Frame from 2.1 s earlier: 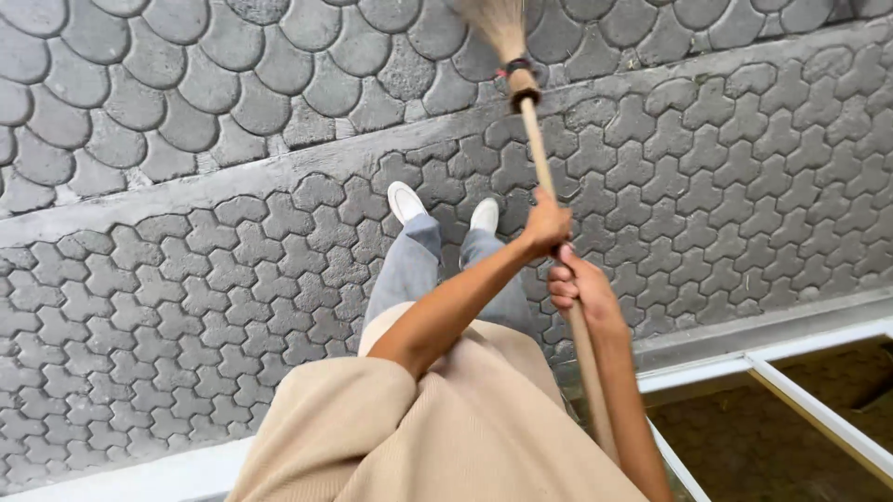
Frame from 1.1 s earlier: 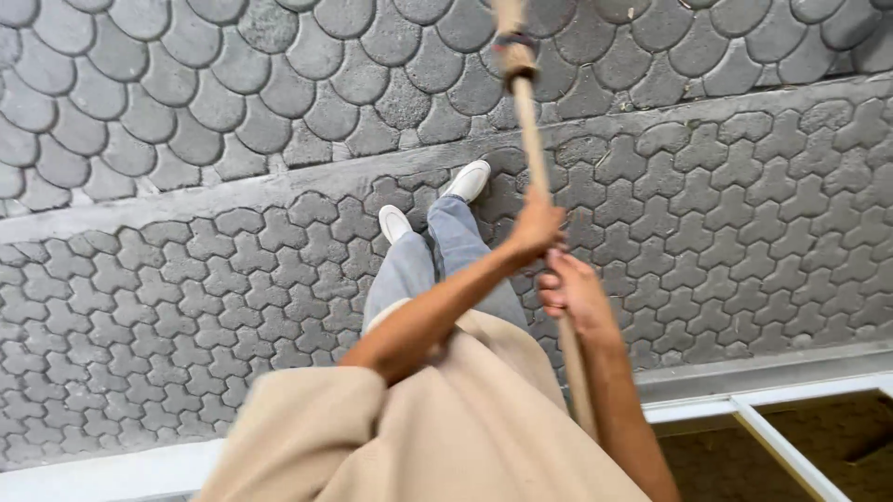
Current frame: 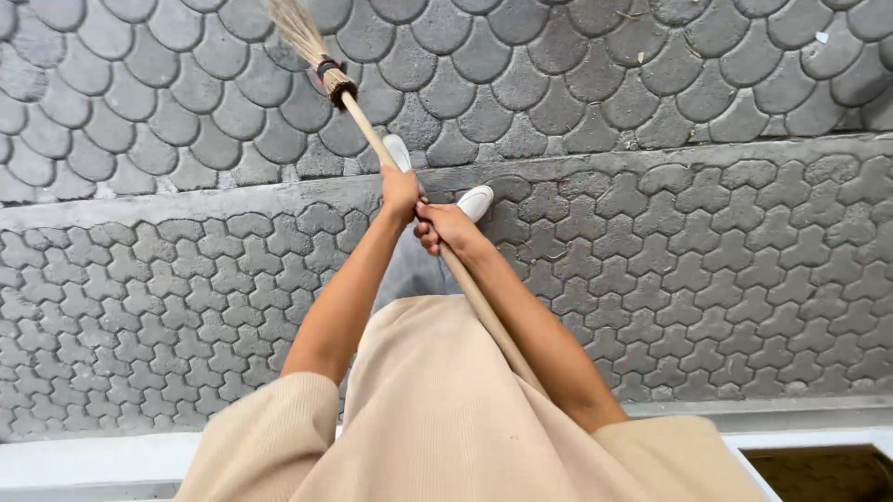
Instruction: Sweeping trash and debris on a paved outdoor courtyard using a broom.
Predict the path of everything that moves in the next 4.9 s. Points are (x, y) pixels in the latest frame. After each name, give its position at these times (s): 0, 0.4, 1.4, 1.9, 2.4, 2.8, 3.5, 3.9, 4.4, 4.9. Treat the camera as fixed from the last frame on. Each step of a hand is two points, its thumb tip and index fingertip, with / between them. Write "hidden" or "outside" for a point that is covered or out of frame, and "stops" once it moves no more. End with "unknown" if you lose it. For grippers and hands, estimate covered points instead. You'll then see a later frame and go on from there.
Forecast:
wooden-handled stick broom: (391, 166) (544, 173) (402, 52) (466, 55) outside outside (544, 0) outside outside outside
left hand: (419, 178)/(404, 173) (570, 205)/(549, 190) (438, 101)/(420, 91) (499, 118)/(478, 102) (354, 18)/(335, 21) (573, 52)/(543, 43) (562, 63)/(536, 59) outside outside outside
right hand: (425, 208)/(423, 215) (551, 229)/(548, 236) (417, 116)/(416, 126) (454, 85)/(460, 99) (338, 17)/(338, 31) (555, 22)/(552, 35) (569, 20)/(564, 32) outside outside outside

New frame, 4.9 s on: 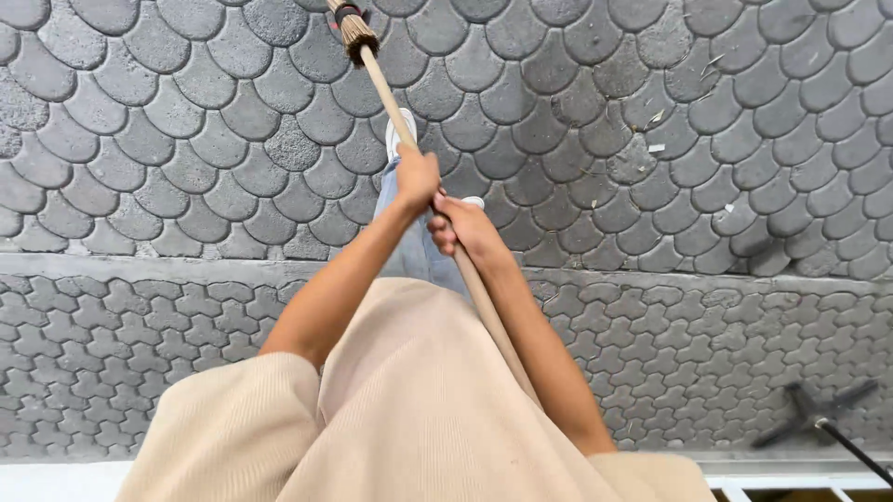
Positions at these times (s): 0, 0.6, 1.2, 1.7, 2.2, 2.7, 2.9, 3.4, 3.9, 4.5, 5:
wooden-handled stick broom: (407, 142) (501, 111) (553, 96) (429, 3) outside outside outside (515, 76) (612, 94) outside outside
blue snack wrapper: hidden hidden hidden outside outside (688, 44) stops
small white and yellow sachet: hidden hidden hidden outside outside (709, 86) stops
left hand: (437, 164)/(415, 153) (514, 149)/(496, 134) (562, 139)/(539, 126) (456, 42)/(432, 37) (582, 43)/(554, 31) (614, 40)/(582, 24) (655, 24)/(626, 13) (516, 126)/(496, 107) (611, 136)/(597, 126) outside outside
right hand: (442, 203)/(436, 207) (505, 188)/(501, 195) (555, 146)/(551, 157) (467, 53)/(459, 60) (597, 54)/(588, 62) (636, 34)/(626, 46) (667, 38)/(658, 46) (550, 124)/(545, 130) (625, 160)/(615, 176) outside outside

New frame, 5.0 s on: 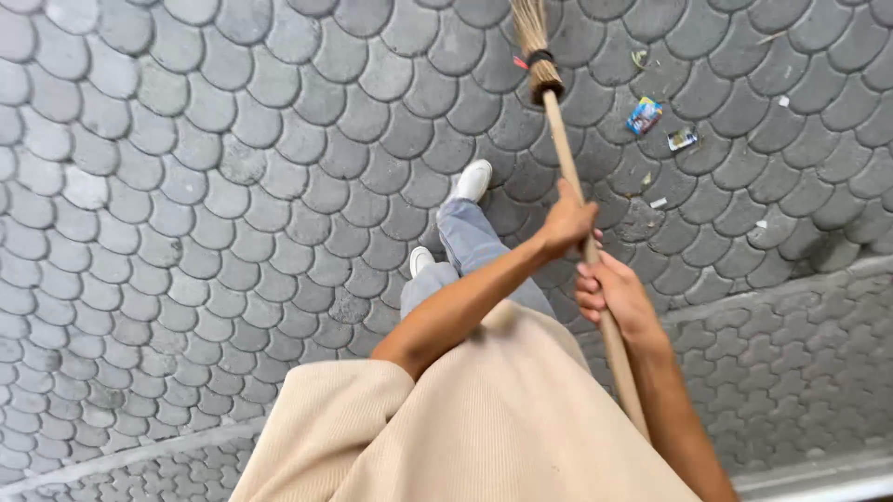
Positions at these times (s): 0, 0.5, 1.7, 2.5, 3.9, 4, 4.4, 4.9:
wooden-handled stick broom: (571, 176) (364, 164) (536, 67) (445, 22) outside outside outside outside
left hand: (582, 207)/(554, 183) (392, 168)/(373, 167) (563, 122)/(530, 94) (487, 76)/(455, 59) outside outside outside outside
right hand: (573, 266)/(574, 252) (409, 218)/(405, 215) (541, 144)/(540, 138) (449, 93)/(451, 92) outside outside outside outside

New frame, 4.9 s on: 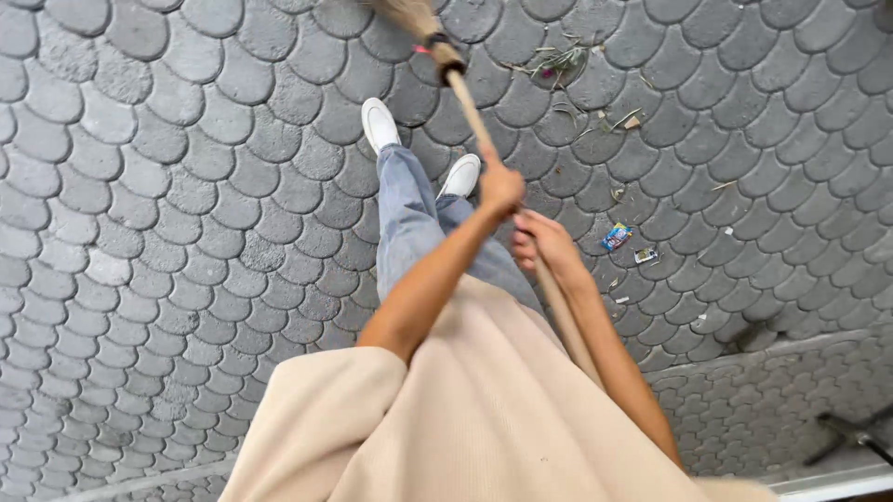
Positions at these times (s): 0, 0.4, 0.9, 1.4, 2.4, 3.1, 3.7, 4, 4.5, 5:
wooden-handled stick broom: (488, 149) (421, 136) (469, 107) (344, 140) (432, 80) outside outside outside outside outside
left hand: (510, 181)/(478, 147) (452, 169)/(414, 131) (497, 145)/(468, 110) (386, 153)/(347, 136) (455, 104)/(420, 67) (306, 9)/outside (462, 38)/(431, 5) outside outside outside
right hand: (514, 219)/(512, 209) (457, 229)/(459, 212) (481, 185)/(481, 175) (393, 205)/(387, 193) (458, 147)/(458, 141) (291, 37)/(293, 34) (437, 78)/(459, 77) outside outside outside

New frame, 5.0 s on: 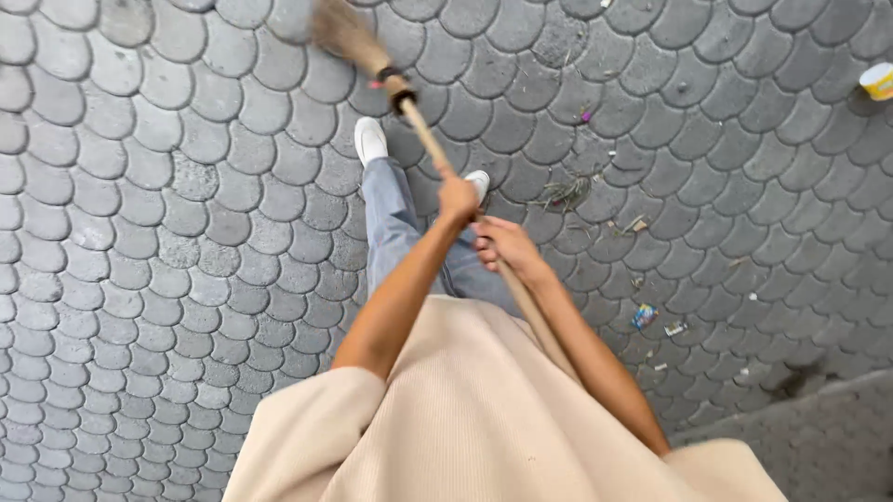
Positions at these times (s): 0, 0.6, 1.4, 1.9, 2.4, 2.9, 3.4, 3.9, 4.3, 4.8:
wooden-handled stick broom: (446, 170) (367, 126) (343, 88) (429, 96) (503, 104) (571, 7) outside (353, 74) outside outside
left hand: (467, 193)/(447, 171) (396, 143)/(362, 113) (377, 118)/(347, 88) (438, 97)/(441, 121) (460, 45)/(462, 40) outside outside (326, 103)/(316, 95) outside (379, 8)/(355, 0)
right hand: (478, 229)/(476, 223) (411, 213)/(416, 201) (364, 174)/(377, 161) (424, 154)/(428, 149) (497, 121)/(489, 134) (558, 22)/(552, 27) outside outside outside outside

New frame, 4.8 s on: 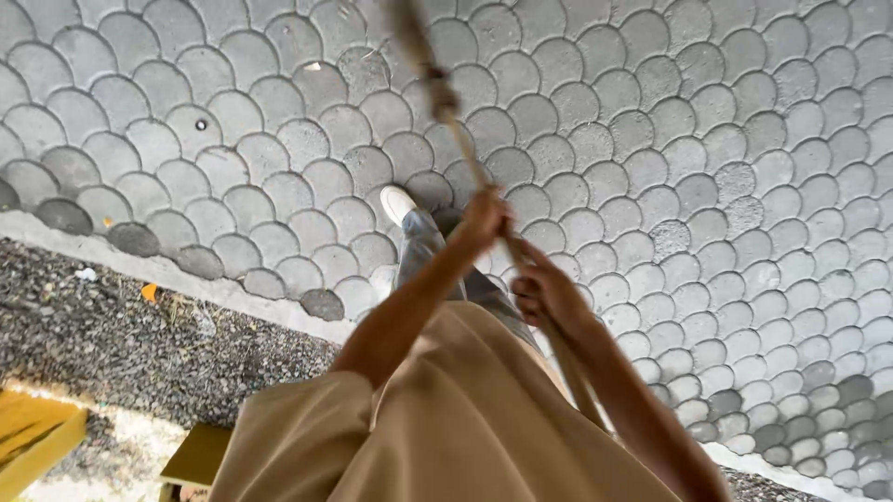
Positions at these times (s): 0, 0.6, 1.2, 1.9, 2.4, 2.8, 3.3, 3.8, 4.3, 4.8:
wooden-handled stick broom: (483, 185) (370, 214) (520, 188) (179, 59) outside outside outside outside hidden hidden
left hand: (494, 187)/(503, 202) (383, 220)/(382, 223) (532, 195)/(531, 205) (204, 51)/(214, 65) outside outside outside outside unknown
right hand: (519, 267)/(520, 242) (407, 267)/(401, 249) (528, 235)/(533, 218) (212, 119)/(223, 93) outside outside outside unknown

